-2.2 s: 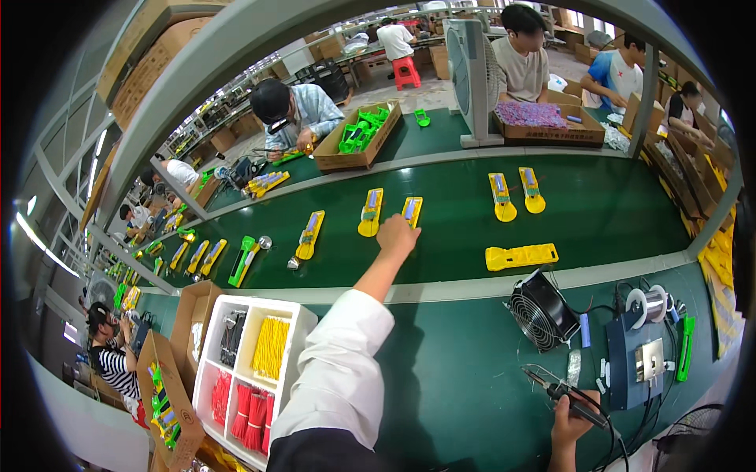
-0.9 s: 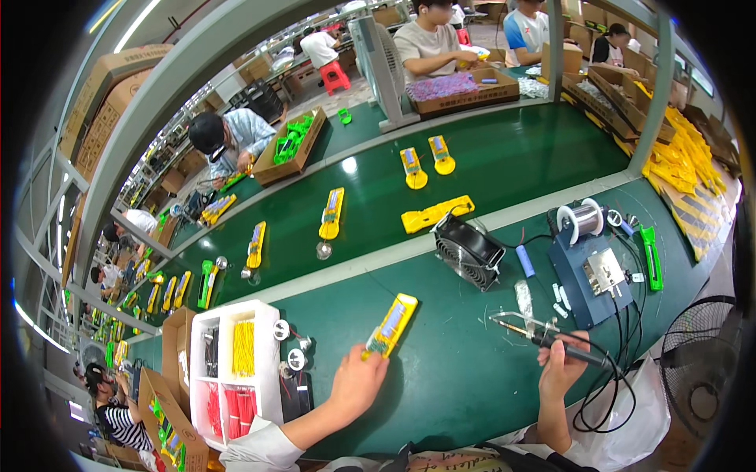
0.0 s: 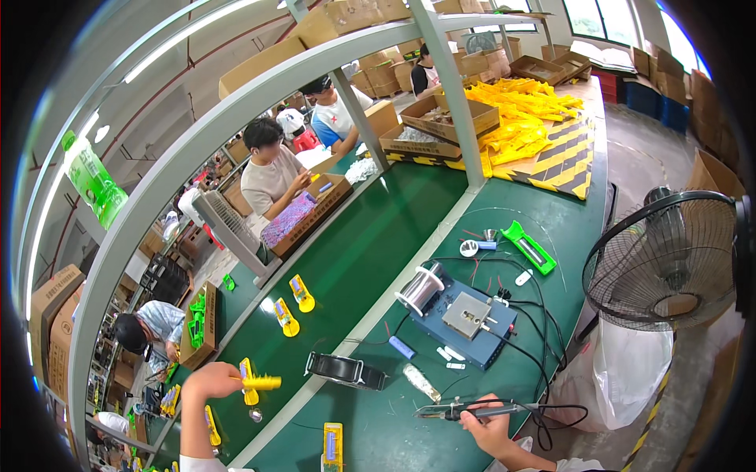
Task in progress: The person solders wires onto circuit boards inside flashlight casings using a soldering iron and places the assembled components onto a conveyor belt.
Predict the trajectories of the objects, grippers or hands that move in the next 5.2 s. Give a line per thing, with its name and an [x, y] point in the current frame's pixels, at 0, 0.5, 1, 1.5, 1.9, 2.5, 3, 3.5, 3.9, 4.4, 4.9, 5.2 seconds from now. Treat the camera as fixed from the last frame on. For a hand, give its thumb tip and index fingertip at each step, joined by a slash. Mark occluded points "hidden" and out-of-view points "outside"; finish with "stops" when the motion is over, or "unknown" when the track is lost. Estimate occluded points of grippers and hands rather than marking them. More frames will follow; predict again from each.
soldering iron: [470, 411] [473, 413] [480, 407] [450, 424] [426, 444] [421, 442] [424, 436] [444, 408] [450, 412] [452, 411] [457, 404] [447, 409]
empty yellow flashlight shell: [259, 383] [459, 55] hidden hidden hidden hidden hidden hidden hidden hidden hidden hidden
left hand: [243, 383]/[237, 381] [359, 185]/[317, 174] [300, 341]/[299, 327] outside outside outside outside outside outside stops
right hand: [462, 416]/[468, 411] [462, 417]/[467, 411] [474, 410]/[482, 404] [445, 422]/[451, 415] [428, 439]/[430, 432] [419, 437]/[428, 431] [421, 435]/[432, 427] [441, 406]/[450, 403] [449, 408]/[456, 407] [450, 406]/[457, 406] [459, 399]/[462, 400] [450, 403]/[452, 405]

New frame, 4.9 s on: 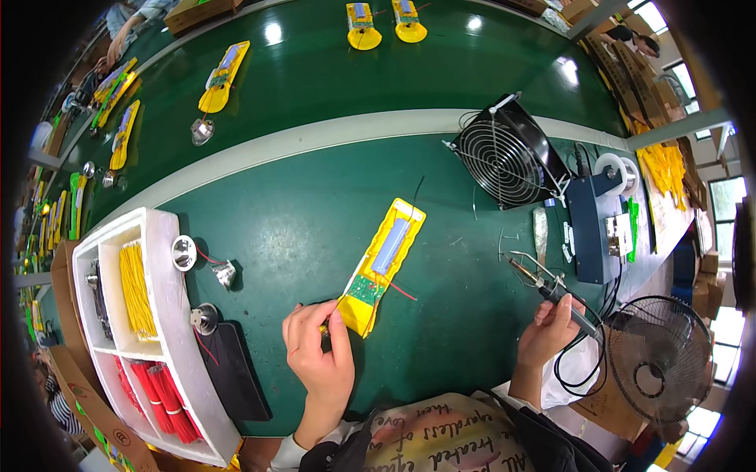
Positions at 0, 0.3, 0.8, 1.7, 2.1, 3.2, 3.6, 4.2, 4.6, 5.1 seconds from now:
soldering iron: [558, 297] [558, 298] [554, 291] [491, 327] [461, 330] [462, 330] [459, 329] [472, 332] [499, 336] [507, 338]
silver reflector cup with wires: [325, 330] [329, 332] [329, 333] [327, 331] [323, 331] [328, 333] [332, 335] [332, 336] [335, 336] [340, 349]
left hand: [335, 313]/[331, 308] [343, 316]/[339, 312] [350, 316]/[344, 313] [353, 311]/[348, 308] [360, 315]/[349, 311] [354, 312]/[348, 308] [354, 312]/[349, 308] [354, 312]/[348, 309] [354, 310]/[348, 304] [351, 323]/[347, 319]
right hand: [569, 296]/[565, 299] [574, 297]/[566, 298] [567, 286]/[562, 291] [509, 337]/[512, 320] [458, 339]/[483, 327] [461, 336]/[485, 327] [456, 335]/[481, 325] [474, 342]/[495, 328] [508, 349]/[523, 331] [514, 346]/[526, 332]

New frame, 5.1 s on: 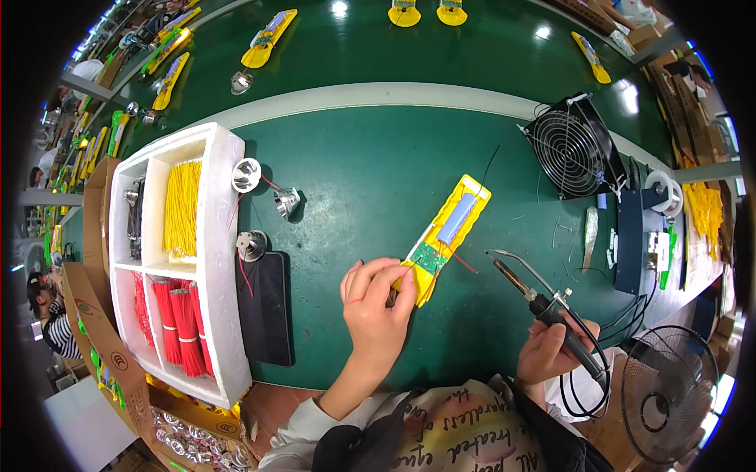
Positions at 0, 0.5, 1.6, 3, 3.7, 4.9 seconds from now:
soldering iron: [552, 317] [556, 322] [508, 330] [506, 332] [537, 334] [550, 324]
yellow flashlight casing with battery and circuit board: [445, 238] [445, 238] [445, 238] [445, 238] [445, 238] [379, 278]
silver reflector cup with wires: [391, 297] [378, 303] [399, 316] [403, 317] [394, 315] [407, 349]
left hand: [404, 276]/[402, 270] [374, 323]/[362, 308] [410, 294]/[409, 292] [413, 294]/[410, 294] [408, 295]/[406, 291] [362, 297]/[379, 282]
right hand: [558, 326]/[569, 316] [564, 330]/[573, 319] [503, 339]/[527, 331] [502, 341]/[529, 331] [542, 346]/[557, 337] [546, 329]/[560, 323]

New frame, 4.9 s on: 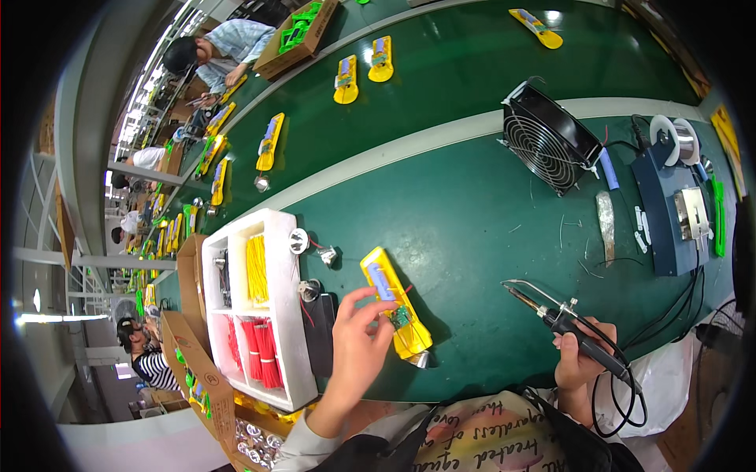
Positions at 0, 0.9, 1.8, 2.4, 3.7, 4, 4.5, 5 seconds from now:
soldering iron: [567, 328] [581, 310] [567, 313] [699, 341] [561, 313] [590, 296] [595, 299] [522, 329]
yellow flashlight casing with battery and circuit board: [395, 303] [418, 317] stops
silver reflector cup with wires: [421, 359] [463, 372] stops
left hand: [388, 319]/[399, 307] [422, 328]/[420, 321] stops
right hand: [561, 334]/[581, 326] [593, 306]/[593, 305] [580, 313]/[586, 303] [712, 356]/[714, 346] [567, 318]/[582, 303] [604, 296]/[608, 282] [609, 297]/[613, 289] [517, 334]/[539, 315]

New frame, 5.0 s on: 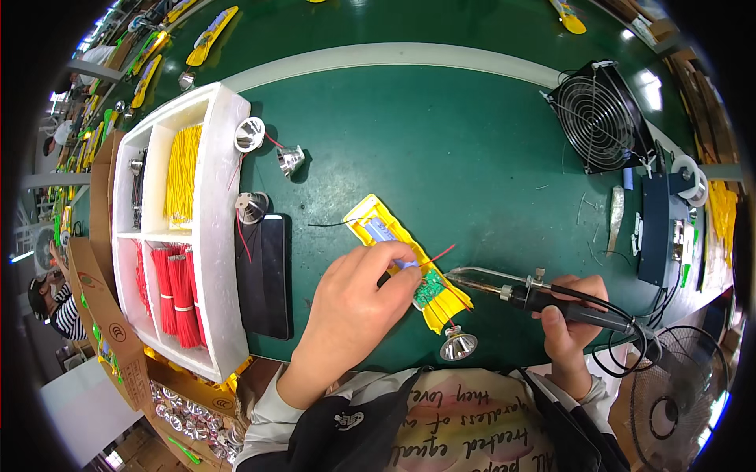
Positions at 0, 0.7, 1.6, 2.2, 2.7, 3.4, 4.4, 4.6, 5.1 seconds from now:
soldering iron: [546, 303] [535, 298] [544, 297] [542, 293] [542, 292] [543, 296] [531, 301] stops
right hand: [545, 309]/[563, 291] [534, 307]/[555, 288] [548, 306]/[566, 285] [544, 302]/[561, 283] [546, 301]/[561, 281] [547, 303]/[563, 283] [526, 311]/[544, 289] stops

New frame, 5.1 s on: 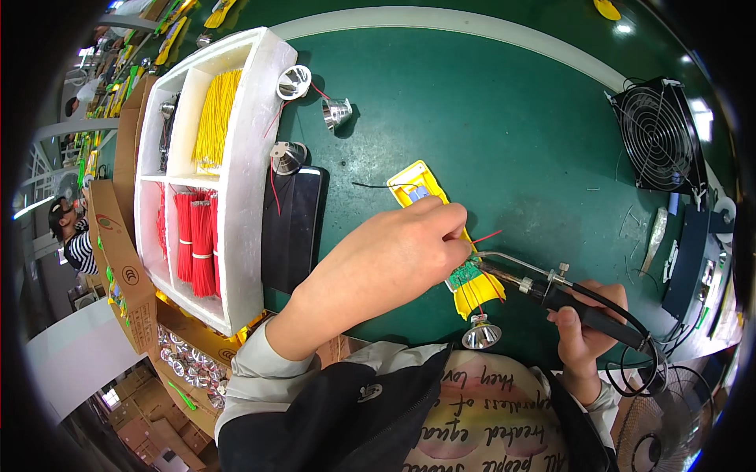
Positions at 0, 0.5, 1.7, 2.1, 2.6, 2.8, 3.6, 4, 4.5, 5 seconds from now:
soldering iron: [562, 301] [562, 301] [599, 304] [598, 309] [621, 313] [622, 316] [644, 285] [648, 270] [638, 257] [642, 275]
yellow flashlight casing with battery and circuit board: [446, 240] [446, 240] [446, 240] [446, 240] [446, 240] [451, 242] outside outside stops
silver reflector cup with wires: [481, 333] [481, 333] [481, 333] [481, 333] [481, 333] [480, 333] [412, 9] outside stops
left hand: [442, 260]/[446, 253] [443, 261]/[444, 253] [445, 260]/[449, 251] [445, 258]/[448, 249] [422, 272]/[447, 254] [454, 253]/[491, 246] outside outside outside outside
right hand: [561, 309]/[583, 296] [557, 309]/[579, 293] [606, 310]/[620, 302] [604, 313]/[616, 307] [629, 319]/[635, 314] [633, 323]/[636, 318] [654, 284]/[644, 285] [666, 279]/[639, 288] [653, 269]/[629, 281] [656, 279]/[636, 284]

